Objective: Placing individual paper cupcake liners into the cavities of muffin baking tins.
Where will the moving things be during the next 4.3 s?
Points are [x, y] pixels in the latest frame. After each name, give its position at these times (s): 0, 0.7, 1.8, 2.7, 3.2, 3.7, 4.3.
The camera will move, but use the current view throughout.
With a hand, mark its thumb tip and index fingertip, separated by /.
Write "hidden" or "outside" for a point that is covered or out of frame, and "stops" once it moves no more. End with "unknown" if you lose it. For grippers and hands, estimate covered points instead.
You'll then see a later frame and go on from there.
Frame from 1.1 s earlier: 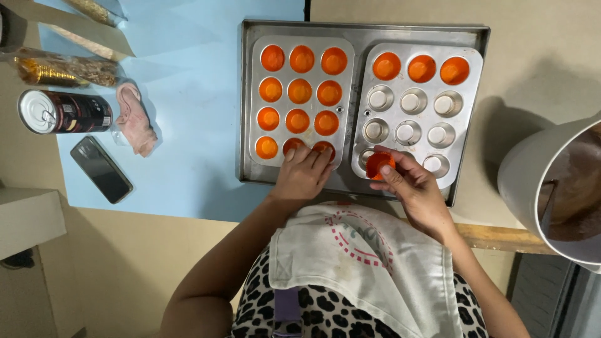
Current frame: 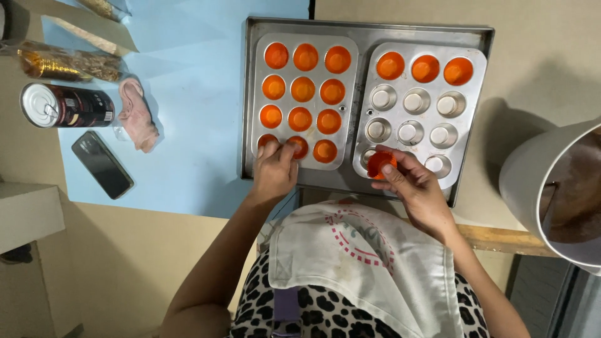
stack of orange cupcake liners: [381, 165] [392, 162] [383, 161] [411, 158] [409, 157] stops
left hand: [289, 157]/[296, 147] [388, 179]/[385, 168] [376, 172]/[372, 169] [383, 104]/[382, 101] [389, 120]/[382, 109] [395, 125]/[386, 104] [391, 127]/[385, 106]
right hand: [388, 167]/[383, 149] [390, 166]/[390, 146] [384, 169]/[387, 147] [416, 160]/[414, 146] [415, 158]/[411, 143] stops

